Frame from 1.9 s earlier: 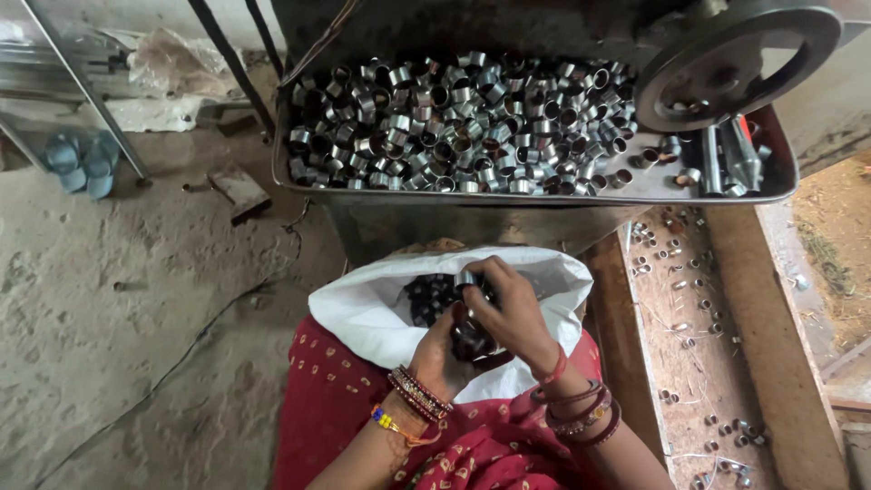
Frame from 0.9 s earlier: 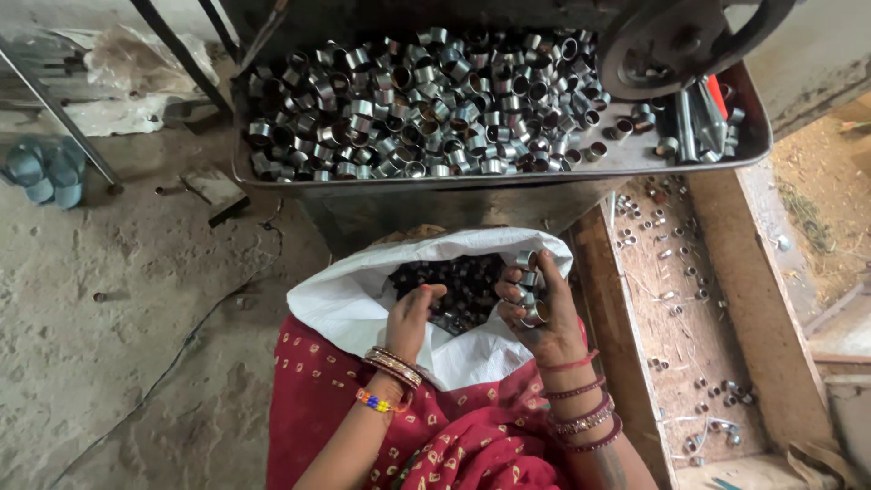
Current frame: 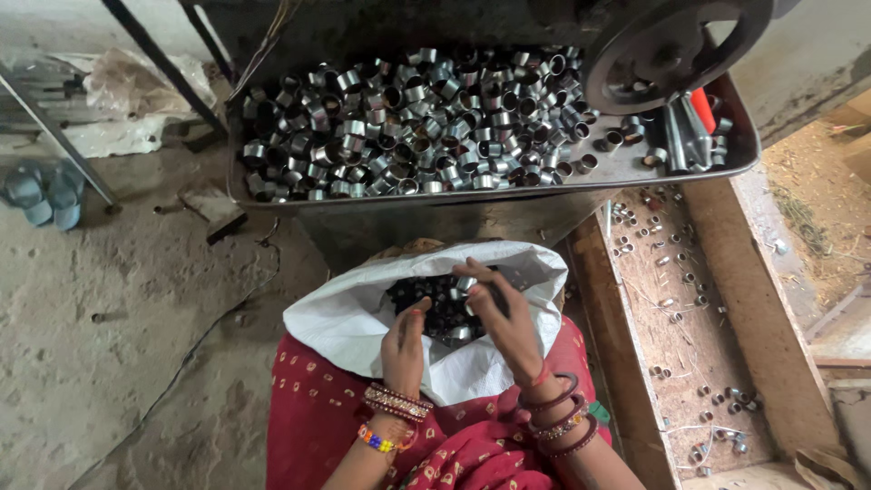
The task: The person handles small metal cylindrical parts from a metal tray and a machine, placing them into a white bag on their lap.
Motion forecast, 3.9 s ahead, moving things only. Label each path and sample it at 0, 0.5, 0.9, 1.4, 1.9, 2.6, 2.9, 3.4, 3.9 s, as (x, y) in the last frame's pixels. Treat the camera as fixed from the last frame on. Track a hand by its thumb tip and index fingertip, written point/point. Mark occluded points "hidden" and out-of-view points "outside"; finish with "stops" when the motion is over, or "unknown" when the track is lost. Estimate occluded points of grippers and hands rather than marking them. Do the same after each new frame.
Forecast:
handful of metal rings: (615, 142) (615, 142) (602, 153) (601, 158) (589, 149) (587, 140) (603, 146) (592, 200) (486, 306)
left hand: (416, 311)/(427, 303) (436, 310)/(447, 314) (437, 326)/(440, 325) (440, 326)/(444, 326) (434, 331)/(439, 329) (420, 335)/(424, 335) (411, 335)/(416, 333) (421, 332)/(430, 327) (424, 332)/(426, 322)
right hand: (477, 289)/(464, 281) (456, 323)/(448, 292) (596, 131)/(631, 108) (581, 158)/(613, 126) (584, 163)/(585, 137) (573, 168)/(576, 140) (590, 159)/(598, 138) (613, 169)/(600, 154) (506, 285)/(479, 276)

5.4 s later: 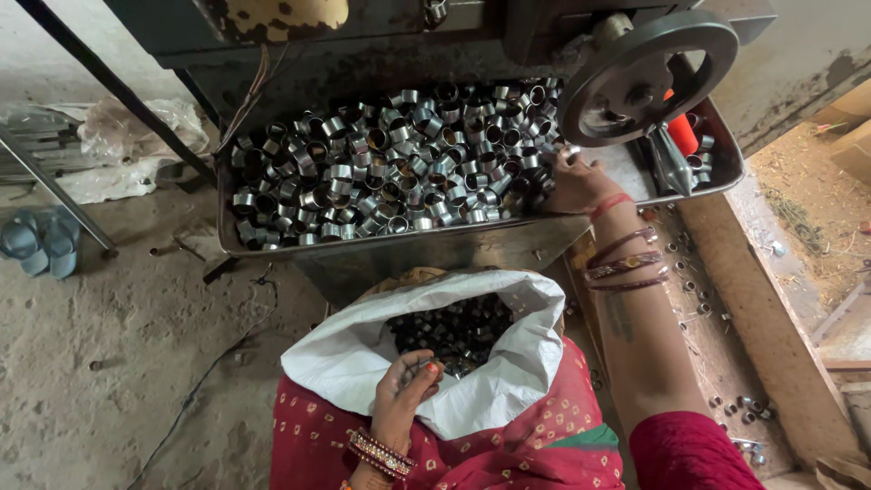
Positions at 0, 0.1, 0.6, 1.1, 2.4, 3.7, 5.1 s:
handful of metal rings: (551, 174) (560, 171) (593, 181) (423, 368) (447, 375) (442, 379) hidden
left hand: (431, 368)/(430, 356) (430, 366)/(429, 356) (421, 356)/(430, 353) (404, 331)/(428, 330) (424, 344)/(454, 344) (425, 348)/(457, 348) (457, 357)/(465, 351)
right hand: (535, 204)/(560, 147) (541, 197)/(569, 141) (587, 150)/(602, 123) (434, 392)/(413, 331) (503, 310)/(502, 289) (574, 196)/(570, 181) (496, 221)/(519, 156)

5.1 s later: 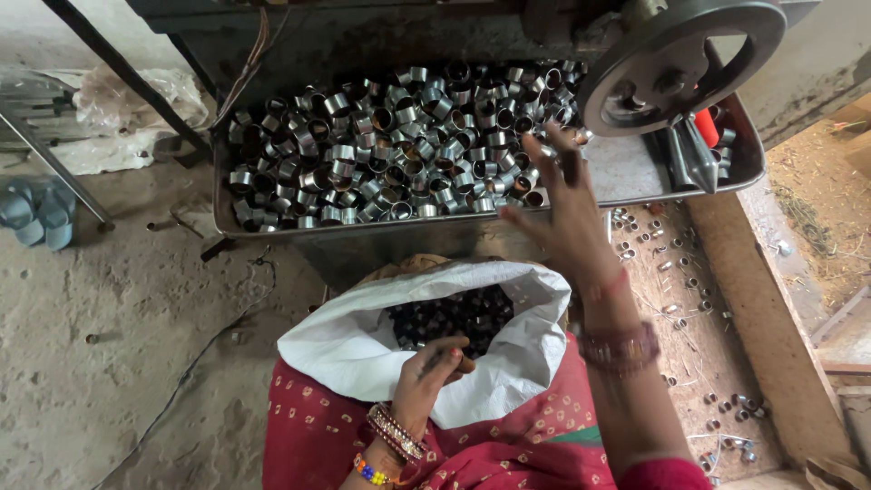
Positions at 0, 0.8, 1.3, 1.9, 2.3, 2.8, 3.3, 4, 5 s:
handful of metal rings: hidden (586, 168) (595, 160) (585, 186) (440, 352) (486, 332) (527, 327) (507, 330) hidden
left hand: (454, 351)/(463, 344) (438, 351)/(450, 346) (425, 339)/(439, 335) (419, 337)/(436, 339) (410, 320)/(443, 324) (429, 336)/(451, 326) (430, 330)/(437, 324) (427, 336)/(440, 336) (447, 351)/(455, 350)
right hand: (502, 214)/(531, 145) (573, 155)/(602, 133) (608, 131)/(602, 125) (594, 155)/(579, 142) (444, 380)/(430, 341) (536, 313)/(514, 294) (563, 301)/(520, 291) (549, 301)/(501, 297) (536, 264)/(559, 207)

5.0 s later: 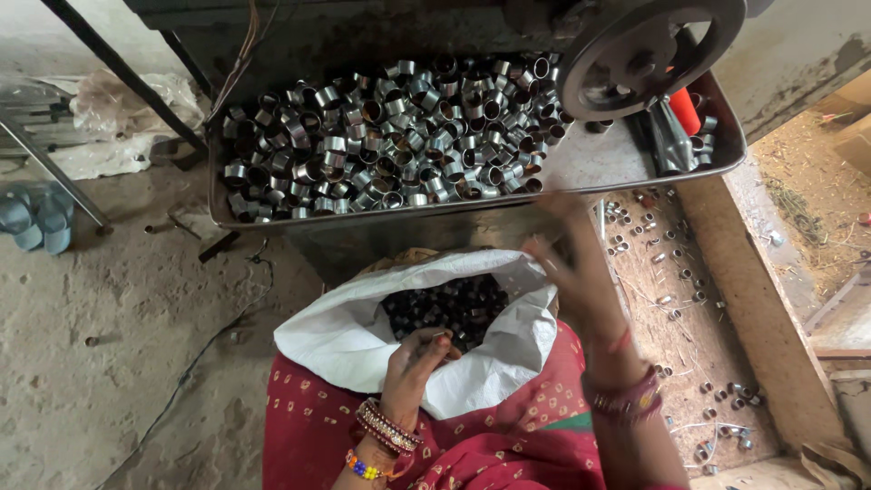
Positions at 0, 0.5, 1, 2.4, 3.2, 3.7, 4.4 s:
handful of metal rings: hidden (538, 147) (548, 158) (446, 345) (448, 343) (458, 352) (446, 361)
left hand: (441, 339)/(449, 339) (436, 345)/(443, 346) (428, 342)/(434, 345) (415, 324)/(444, 326) (413, 321)/(444, 320) (424, 325)/(453, 333) (438, 341)/(458, 342)
right hand: (524, 249)/(545, 194) (514, 166)/(545, 127) (536, 170)/(570, 129) (477, 334)/(456, 317) (506, 327)/(488, 324) (473, 339)/(461, 317) (537, 155)/(577, 90)

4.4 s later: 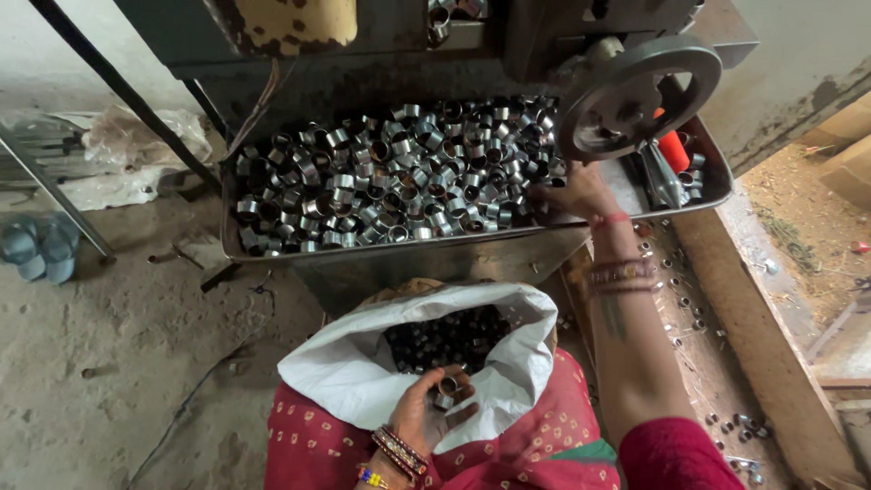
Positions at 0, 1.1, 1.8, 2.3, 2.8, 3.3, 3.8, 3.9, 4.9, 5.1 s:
handful of metal rings: (446, 392) (440, 400) (439, 402) (429, 393) hidden hidden hidden hidden hidden hidden
handful of metal rings: (544, 193) (546, 185) (537, 186) (554, 211) (427, 379) (448, 377) (465, 366) (471, 372) (437, 379) (438, 379)
handful of metal rings: hidden hidden hidden hidden hidden hidden hidden hidden (515, 176) (535, 187)
left hand: (438, 372)/(457, 372) (434, 379)/(450, 383) (433, 381)/(447, 384) (419, 371)/(440, 372) (406, 356)/(437, 354) (441, 368)/(459, 365) (469, 392)/(447, 345) (479, 402)/(466, 355) (447, 390)/(436, 362) (449, 389)/(438, 360)
right hand: (529, 189)/(564, 129) (524, 213)/(564, 168) (533, 214)/(552, 175) (551, 208)/(550, 194) (438, 364)/(427, 359) (458, 349)/(432, 342) (479, 360)/(471, 332) (476, 371)/(466, 338) (493, 198)/(523, 146) (505, 227)/(535, 170)

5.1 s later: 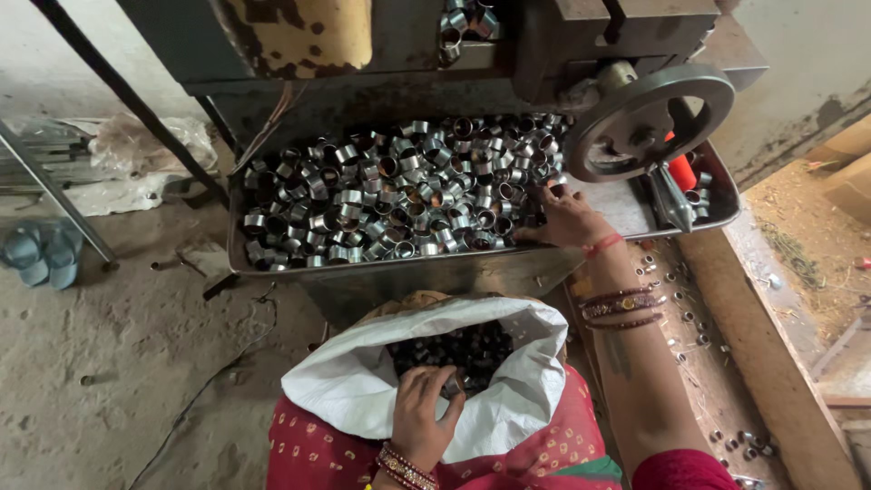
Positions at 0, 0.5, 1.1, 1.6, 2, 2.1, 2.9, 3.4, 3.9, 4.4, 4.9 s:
handful of metal rings: (450, 388) (420, 377) (424, 390) hidden hidden hidden hidden hidden hidden hidden hidden
handful of metal rings: (544, 197) (560, 189) (570, 202) (437, 390) (470, 380) (470, 383) (471, 374) (442, 399) (441, 406) (441, 403) hidden
handful of metal rings: hidden hidden hidden hidden hidden hidden hidden hidden (542, 197) (568, 202) (446, 399)
left hand: (461, 398)/(451, 369) (432, 383)/(427, 362) (423, 398)/(430, 370) (413, 360)/(438, 363) (419, 366)/(444, 360) (420, 366)/(446, 360) (430, 355)/(451, 358) (433, 374)/(450, 379) (436, 380)/(447, 387) (432, 376)/(451, 380) (425, 366)/(456, 364)
right hand: (515, 237)/(544, 181) (529, 227)/(558, 177) (552, 215)/(551, 194) (443, 421)/(427, 356) (505, 325)/(487, 332) (505, 328)/(489, 331) (492, 340)/(481, 342) (526, 249)/(556, 215) (534, 222)/(542, 183) (557, 220)/(566, 195) (456, 394)/(440, 377)

